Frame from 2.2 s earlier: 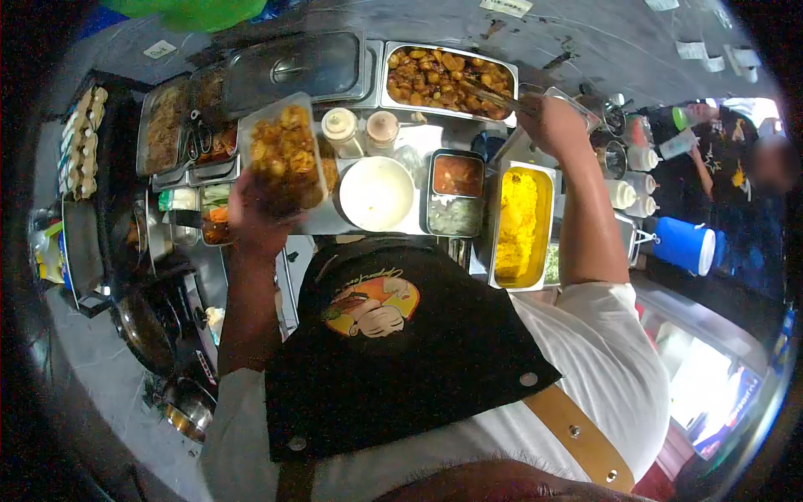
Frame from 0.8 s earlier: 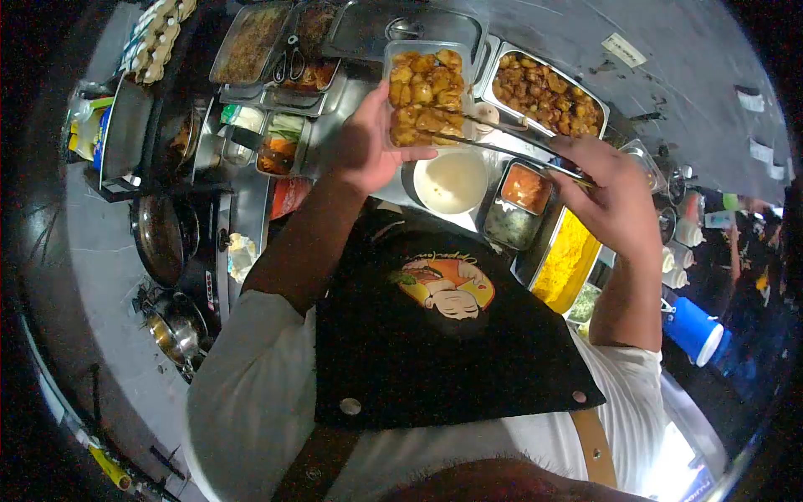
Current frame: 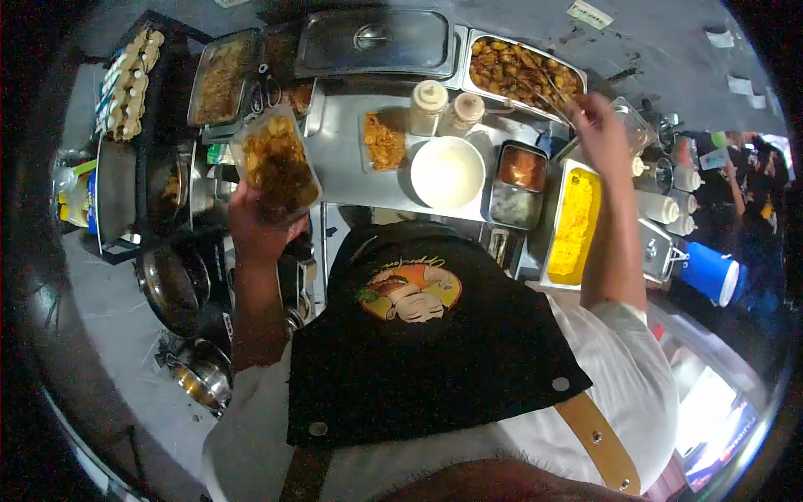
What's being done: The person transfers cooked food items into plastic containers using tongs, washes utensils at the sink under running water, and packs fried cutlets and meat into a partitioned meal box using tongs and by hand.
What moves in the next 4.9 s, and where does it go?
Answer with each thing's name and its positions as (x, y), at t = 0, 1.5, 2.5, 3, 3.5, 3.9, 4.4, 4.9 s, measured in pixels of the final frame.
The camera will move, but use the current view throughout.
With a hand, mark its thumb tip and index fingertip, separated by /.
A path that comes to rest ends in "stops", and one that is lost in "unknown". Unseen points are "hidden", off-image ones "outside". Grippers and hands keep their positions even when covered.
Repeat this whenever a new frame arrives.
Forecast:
clear plastic container of brown glazed food: (276, 163) (390, 275) (627, 348) (617, 350) hidden hidden hidden hidden
clear plastic container of orange food: (383, 141) (448, 289) (584, 373) (592, 369) stops
all-metal tongs: (546, 85) (568, 107) stops
left hand: (248, 178)/(282, 157) (367, 263)/(407, 258) (637, 354)/(633, 347) (633, 355)/(632, 342) (574, 328)/(573, 320) (379, 239)/(380, 233) (437, 191)/(435, 187) (455, 253)/(451, 247)
right hand: (572, 108)/(575, 101) (461, 344)/(457, 342) (585, 397)/(581, 393) (588, 397)/(585, 392) (532, 408)/(528, 405) (471, 311)/(480, 306) (446, 287)/(450, 278) (539, 345)/(538, 351)

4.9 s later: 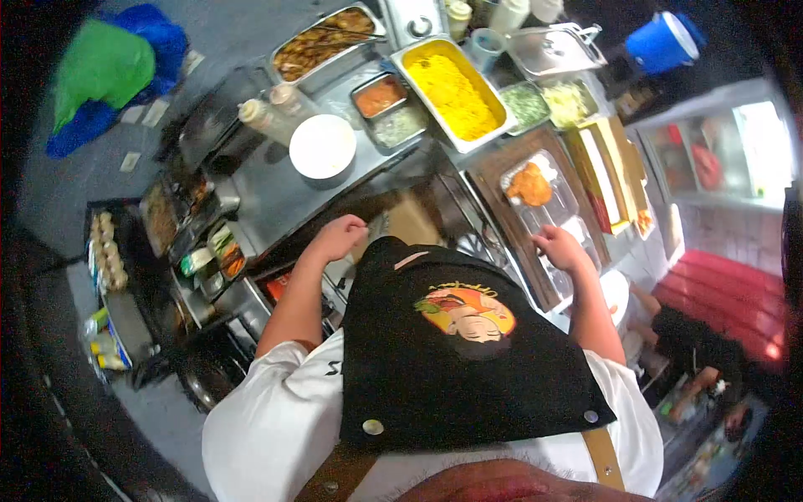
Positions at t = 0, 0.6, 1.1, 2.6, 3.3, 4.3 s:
all-metal tongs: (345, 35) (345, 35) (341, 34) hidden (603, 487) hidden
left hand: (364, 230)/(362, 229) (265, 197)/(266, 199) (229, 231)/(232, 234) (557, 483)/(556, 478) (593, 417)/(590, 417) (679, 364)/(678, 363)
right hand: (532, 239)/(542, 246) (376, 74)/(383, 67) (370, 33)/(371, 25) (433, 476)/(431, 477) (588, 493)/(586, 492) (696, 421)/(695, 420)

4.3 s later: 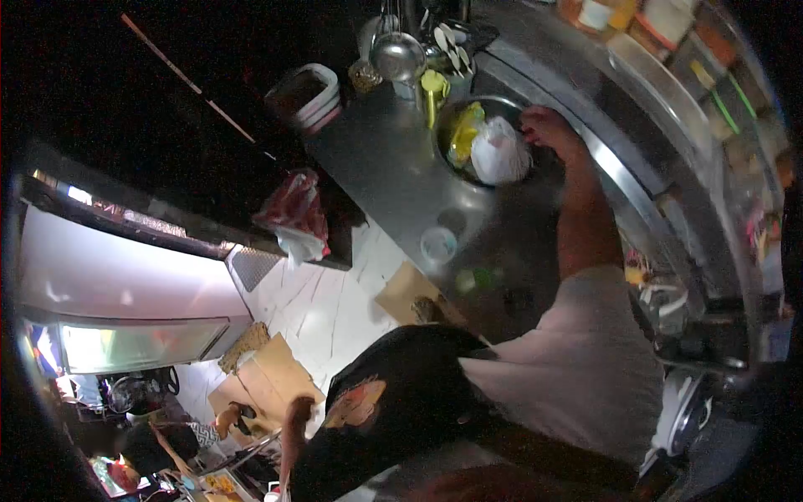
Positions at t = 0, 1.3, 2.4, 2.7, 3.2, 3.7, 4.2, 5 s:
bunch of wire mesh strainers: (398, 56) (374, 51) (369, 48) (376, 58) (392, 49) (385, 52) (367, 41) (357, 45)
bunch of metal spoons: (450, 46) (438, 34) (445, 40) (436, 32) (414, 12) stops
left hand: (320, 384)/(322, 379) (350, 25)/(345, 10) (347, 23)/(345, 11) (347, 41)/(347, 27) (342, 54)/(347, 39) (360, 56)/(368, 39) (376, 58)/(385, 42) (361, 60)/(367, 47)
right hand: (521, 120)/(520, 120) (453, 37)/(456, 27) (463, 51)/(462, 39) (455, 41)/(455, 30) (357, 72)/(369, 66) (402, 62)/(408, 38) (383, 83)/(387, 77) (405, 56)/(426, 38)

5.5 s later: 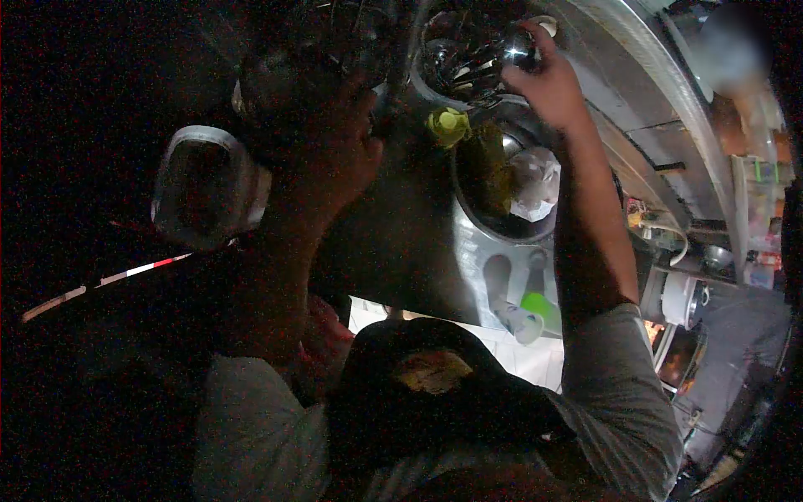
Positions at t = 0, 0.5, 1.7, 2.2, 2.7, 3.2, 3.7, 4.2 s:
bunch of wire mesh strainers: (304, 88) (310, 87) hidden (405, 168) (424, 181) hidden hidden hidden
shiny steel ladle: (518, 53) (533, 59) (519, 93) (519, 93) (519, 93) hidden hidden hidden
bunch of metal spoons: (542, 26) (545, 28) hidden (539, 62) (539, 62) hidden hidden hidden
left hand: (373, 138)/(369, 94) (362, 133)/(361, 91) (343, 175)/(344, 151) (321, 169)/(327, 148) (349, 194)/(352, 175) (455, 284)/(459, 268) (547, 389)/(546, 384) (570, 412)/(566, 409)
right hand: (503, 71)/(522, 29) (527, 79)/(541, 39) (521, 357)/(514, 341) (531, 359)/(530, 346) (528, 360)/(527, 346) (498, 367)/(491, 354) (560, 429)/(559, 422) (567, 470)/(565, 469)

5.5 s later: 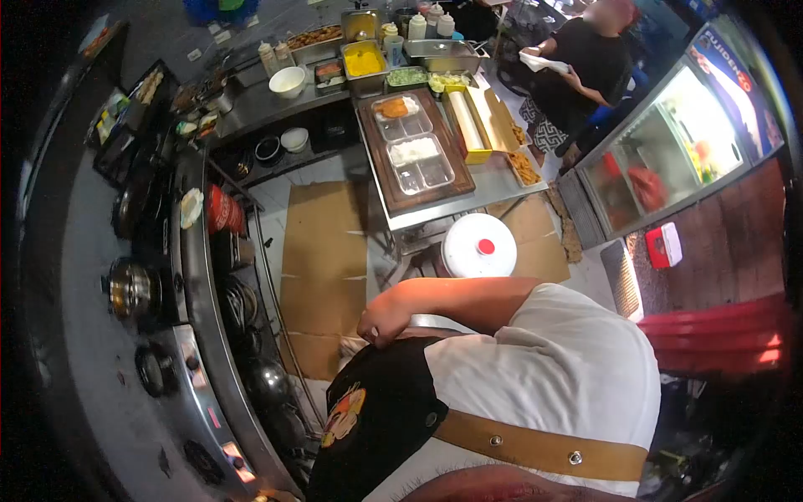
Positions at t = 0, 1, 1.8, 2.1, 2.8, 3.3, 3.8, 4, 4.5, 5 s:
black-tipped tongs: hidden (473, 29) (466, 38) (459, 36) (456, 33) (437, 53) (361, 146) (347, 195) (445, 388) (536, 499)
rectangular steel pan lid: (439, 49) (439, 49) (440, 50) (436, 59) (404, 38) (443, 24) (470, 52) (474, 51) hidden hidden
left hand: (315, 416)/(322, 419) (348, 62)/(348, 63) (438, 51)/(445, 42) (430, 57)/(444, 50) (401, 34)/(410, 26) (434, 24)/(437, 18) (459, 60)/(458, 50) (464, 62)/(470, 50) (406, 380)/(407, 375) (513, 481)/(522, 471)
right hand: (380, 345)/(377, 341) (482, 46)/(482, 46) (483, 46)/(478, 41) (479, 44)/(478, 41) (463, 52)/(471, 55) (434, 78)/(427, 81) (330, 163)/(323, 161) (312, 209)/(310, 201) (398, 373)/(405, 363) (457, 476)/(459, 470)

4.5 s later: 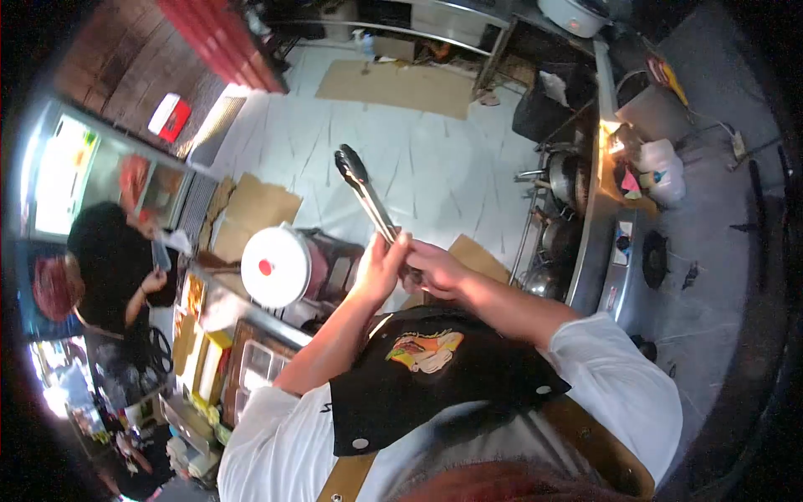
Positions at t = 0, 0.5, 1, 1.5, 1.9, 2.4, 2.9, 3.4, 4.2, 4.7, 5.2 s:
black-tipped tongs: (373, 207) (414, 22) outside outside outside outside outside outside outside outside outside
left hand: (403, 240)/(401, 240) (415, 55)/(401, 57) outside outside outside outside outside outside outside outside outside
right hand: (404, 252)/(392, 254) (454, 101)/(449, 104) (499, 9)/(495, 17) outside outside outside outside outside outside outside (508, 1)/outside

